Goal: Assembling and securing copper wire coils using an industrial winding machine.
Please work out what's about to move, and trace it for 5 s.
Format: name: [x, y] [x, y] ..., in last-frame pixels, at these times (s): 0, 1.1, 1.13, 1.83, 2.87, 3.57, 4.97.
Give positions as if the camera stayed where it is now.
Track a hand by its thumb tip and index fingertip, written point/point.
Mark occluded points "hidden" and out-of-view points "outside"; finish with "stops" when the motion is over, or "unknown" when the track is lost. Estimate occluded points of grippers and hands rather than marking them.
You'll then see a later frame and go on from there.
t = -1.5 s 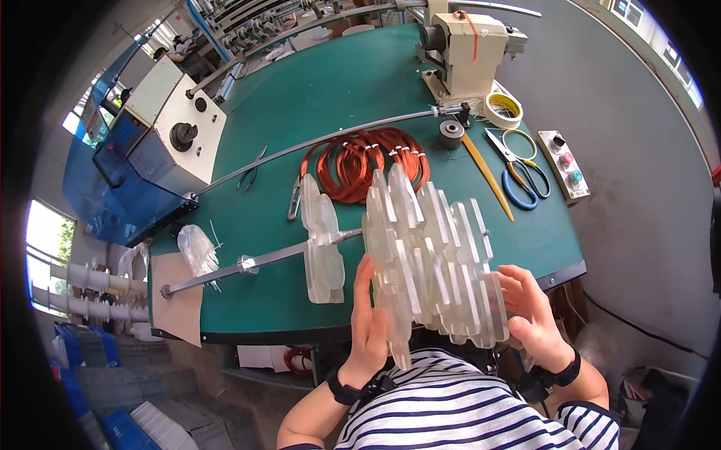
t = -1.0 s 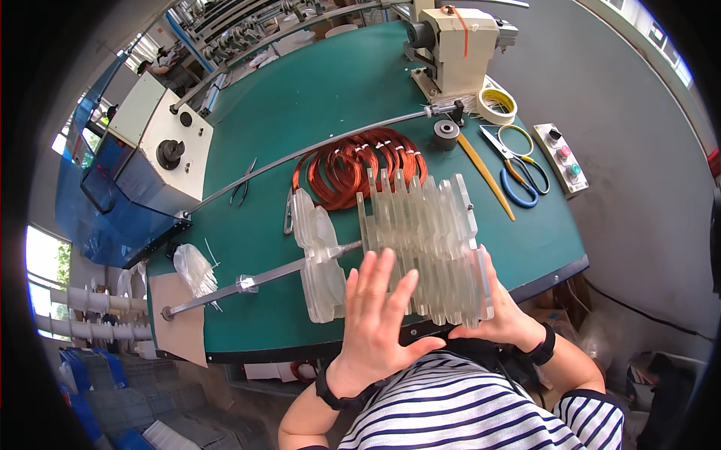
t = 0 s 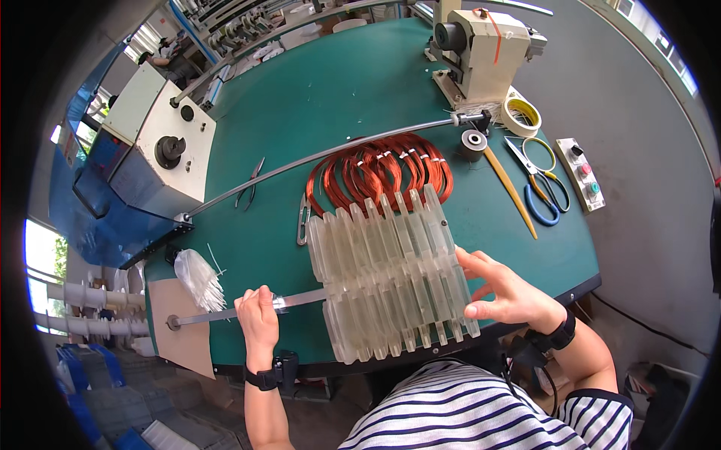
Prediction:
translucent winding mold on steel shaft: [392, 277] [410, 274] [413, 274] [430, 144] [373, 47] stops
small metal shaft collar: [277, 304] [333, 294] [335, 295] [356, 145] [320, 62] stops
gray metal bushing: [472, 143] [488, 248] [492, 247] [516, 147] [436, 34] stops
bundle of copper wire coils: [380, 173] [380, 173] [380, 173] [380, 173] [380, 177] [394, 220] [388, 229]
thin roll of tape: [539, 154] [539, 154] [539, 154] [539, 154] [539, 154] [541, 146] [350, 112]
left hand: [263, 285]/[270, 303] [305, 317]/[280, 315] [307, 316]/[282, 315] [306, 168]/[283, 158] [380, 219]/[364, 191] [400, 269]/[384, 251] [324, 20]/[315, 9]
right hand: [464, 313]/[456, 244] [491, 265]/[480, 234] [491, 265]/[480, 233] [505, 164]/[498, 139] [442, 177]/[444, 155] [528, 152]/[532, 154] [360, 146]/[356, 152]

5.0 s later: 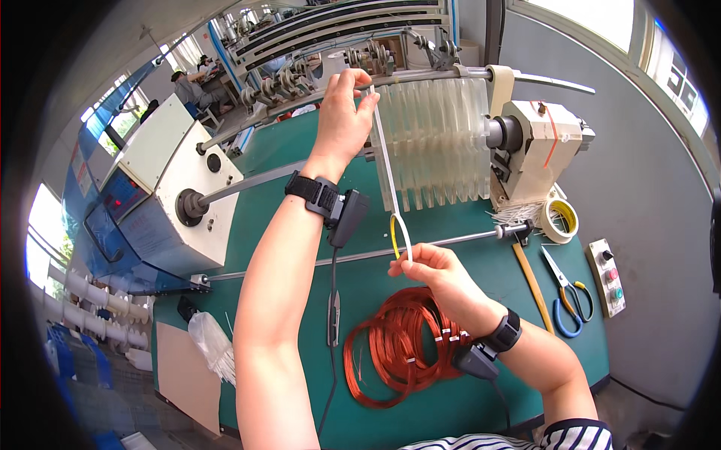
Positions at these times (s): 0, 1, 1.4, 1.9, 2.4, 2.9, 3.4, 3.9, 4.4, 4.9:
thin roll of tape: [401, 238] [512, 179] [509, 203] [500, 230] [493, 241] [491, 264] [506, 329] stops
copper feed wire strand: hidden hidden hidden hidden hidden hidden [428, 21] [482, 105] [478, 128] [497, 146]
left hand: [376, 100]/[366, 84] [373, 152]/[338, 127] [477, 200]/[471, 204] [483, 218]/[486, 218] [486, 204]/[487, 209] [469, 235]/[478, 238] [443, 42]/[442, 42] [492, 139]/[490, 137] [412, 113]/[405, 95] [398, 126]/[397, 100]
right hand: [404, 263]/[397, 268] [519, 178]/[517, 187] [524, 195]/[520, 193] [478, 189]/[483, 159] [483, 190]/[495, 145] [476, 205]/[491, 156] [498, 215]/[495, 203] [486, 106]/[473, 113] [483, 134]/[486, 144] [506, 156]/[513, 165]

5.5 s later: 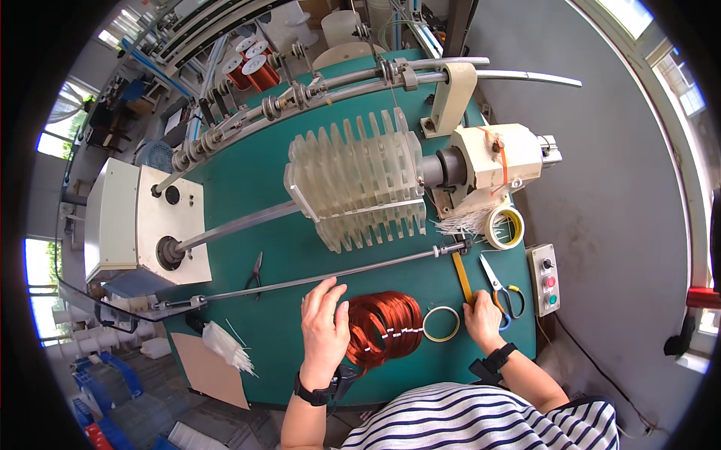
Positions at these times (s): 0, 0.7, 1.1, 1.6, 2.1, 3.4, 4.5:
flat yellow stick: [464, 281] [421, 305] [392, 38] outside outside hidden [496, 309]
blue transparent safety cover: [110, 301] [110, 301] [110, 301] [117, 317] [158, 303] [278, 220] [278, 220]
left hand: [343, 304]/[342, 289] [379, 324]/[383, 309] [196, 293]/[179, 276] [106, 335]/[113, 332] [137, 348]/[145, 332] [434, 369]/[416, 348] outside
right hand: [467, 306]/[474, 303] [465, 297]/[454, 289] [527, 25]/[500, 30] outside outside [549, 283]/[551, 271] [450, 340]/[452, 333]

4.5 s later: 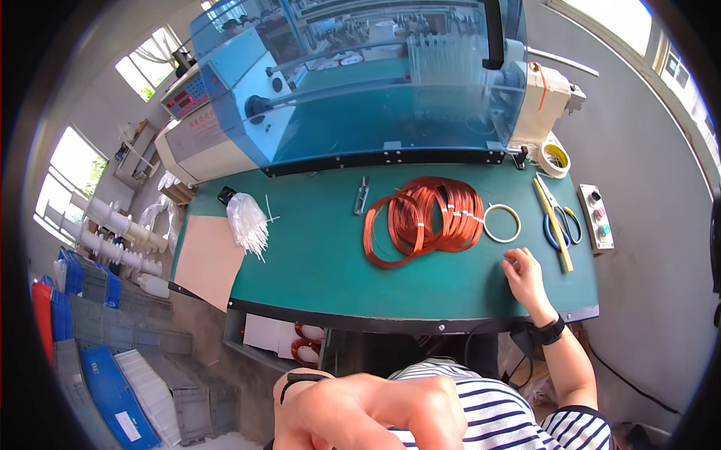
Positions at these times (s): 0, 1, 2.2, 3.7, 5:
bundle of copper wire coils: [425, 219] [423, 216] [435, 264] [409, 251] [395, 256]
thin roll of tape: [501, 223] [498, 220] [543, 261] stops
left hand: outside [404, 262]/[399, 255] [449, 297]/[436, 293] [399, 286]/[408, 282] [376, 252]/[376, 233]
right hand: [504, 262]/[507, 256] [503, 237]/[508, 228] [525, 277]/[529, 272] [413, 230]/[399, 229] [372, 254]/[361, 260]

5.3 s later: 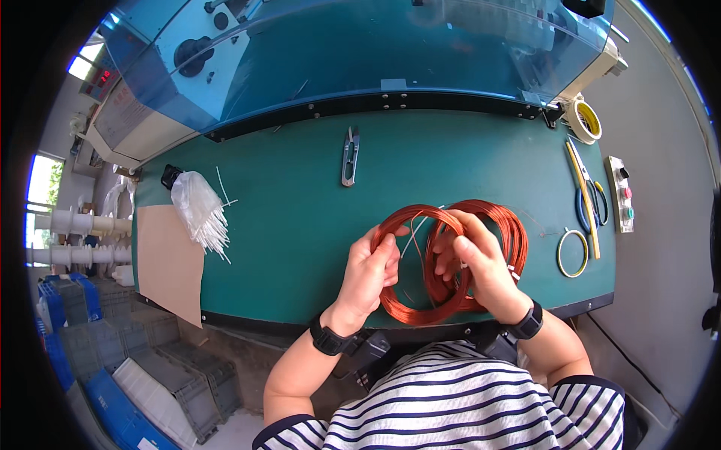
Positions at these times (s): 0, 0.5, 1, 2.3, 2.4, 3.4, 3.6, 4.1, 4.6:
bundle of copper wire coils: [442, 261] [437, 247] [434, 242] [402, 233] [403, 233] [457, 232] stops
single copper wire coil: hidden hidden hidden [359, 230] [360, 230] [321, 249] stops
single copper wire coil: hidden hidden hidden hidden hidden [381, 225] [368, 229] [379, 239] [346, 248]
left hand: [392, 235]/[407, 232] [391, 234]/[397, 221] [391, 233]/[383, 209] [383, 287]/[389, 276] [384, 285]/[390, 279] [386, 276]/[396, 278] [372, 283]/[386, 283] [377, 289]/[392, 302] [332, 291]/[350, 284]
right hand: [453, 236]/[440, 216] [411, 231]/[418, 210] [423, 216]/[423, 207] [421, 182]/[374, 200] [422, 184]/[376, 201] [396, 225]/[386, 197] [374, 190]/[361, 184] [358, 221]/[382, 183] [370, 232]/[395, 188]

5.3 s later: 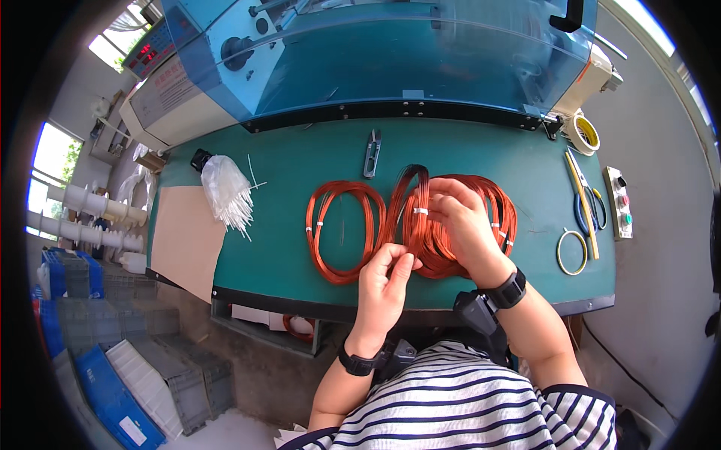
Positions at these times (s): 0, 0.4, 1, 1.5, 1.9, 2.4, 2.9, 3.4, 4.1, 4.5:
bundle of copper wire coils: [467, 223] [467, 223] [467, 223] [467, 223] [459, 222] [467, 224] [467, 224] [467, 224] [473, 240] [476, 240]
single copper wire coil: [411, 216] [385, 222] [402, 229] [369, 232] [354, 231] stops
single copper wire coil: hidden hidden hidden hidden hidden [394, 220] [419, 229] [389, 234] [384, 232] [384, 232]
left hand: [410, 255]/[414, 258] [387, 264]/[401, 275] [397, 263]/[407, 288] [355, 258]/[369, 252] [460, 261]/[452, 253] [401, 259]/[411, 270] [420, 270]/[430, 286] [358, 267]/[371, 257] [479, 291]/[472, 277] [476, 289]/[472, 285]
right hand: [437, 197]/[424, 184] [392, 172]/[393, 173] [388, 202]/[398, 177] [406, 218]/[422, 190] [475, 214]/[470, 203] [405, 179]/[395, 186] [405, 201]/[416, 182] [449, 222]/[449, 193] [526, 238]/[514, 227] [512, 226]/[485, 220]

